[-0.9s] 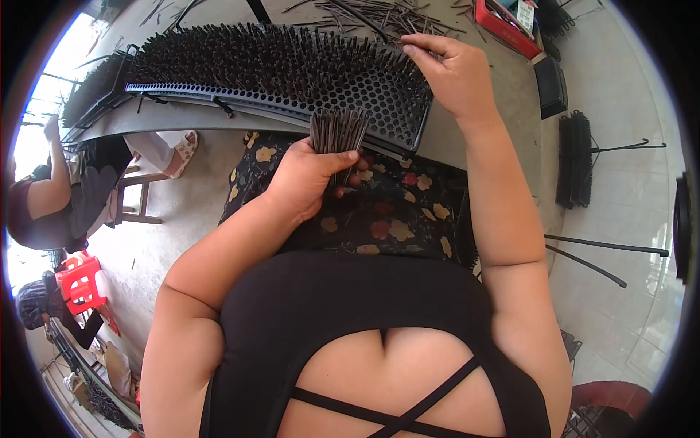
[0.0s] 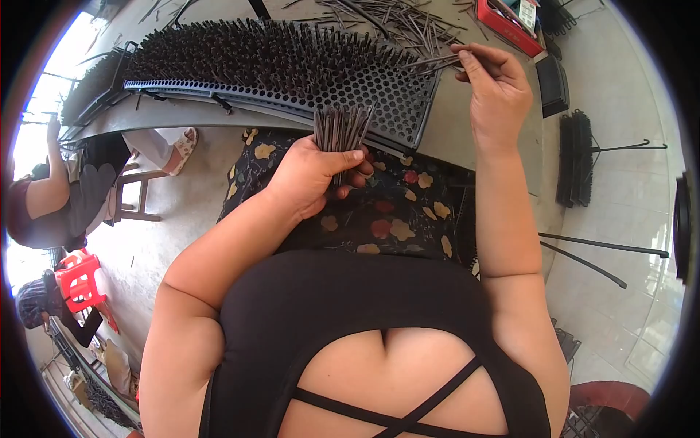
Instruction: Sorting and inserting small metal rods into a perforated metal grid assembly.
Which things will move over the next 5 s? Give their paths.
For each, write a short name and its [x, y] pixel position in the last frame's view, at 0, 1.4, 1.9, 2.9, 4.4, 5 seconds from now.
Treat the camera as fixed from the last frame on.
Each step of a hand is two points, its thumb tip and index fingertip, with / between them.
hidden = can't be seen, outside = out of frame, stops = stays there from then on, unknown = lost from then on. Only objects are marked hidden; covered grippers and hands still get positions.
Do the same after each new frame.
large bundle of thin dark rods: [341, 134] [337, 132] [336, 136] [338, 131] [326, 130] [326, 129]
small bunch of thin dark rods: [440, 61] [390, 120] [444, 70] [428, 54] [411, 63] [418, 69]
single thin dark rod: hidden hidden hidden hidden [341, 60] [346, 98]
left hand: [360, 152]/[362, 153] [367, 154]/[367, 145] [356, 145]/[365, 142] [352, 148]/[356, 146] [348, 147]/[354, 149] [350, 141]/[358, 142]
right hand: [463, 54]/[466, 46] [402, 102]/[402, 92] [461, 66]/[463, 59] [438, 60]/[433, 48] [441, 57]/[450, 51] [453, 61]/[460, 56]

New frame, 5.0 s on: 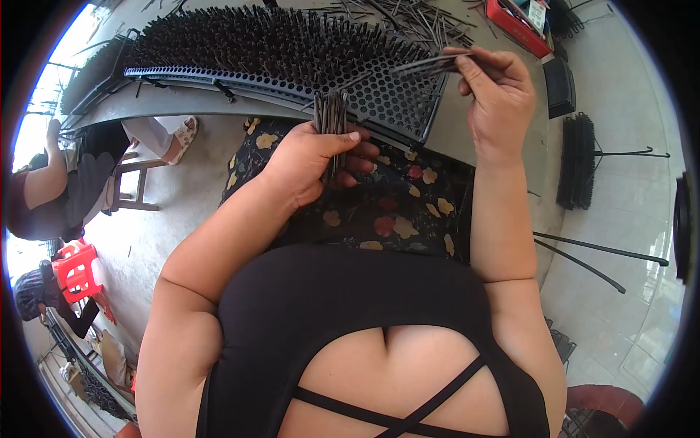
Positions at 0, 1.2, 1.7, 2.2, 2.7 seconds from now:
small bunch of thin dark rods: [429, 64] [412, 47] [414, 42] [394, 42] hidden
single thin dark rod: [352, 82] [352, 82] [352, 82] [352, 82] [382, 96]
right hand: [465, 58]/[473, 52] [429, 45]/[433, 39] [433, 37]/[437, 30] [400, 55]/[396, 44] [424, 100]/[424, 90]

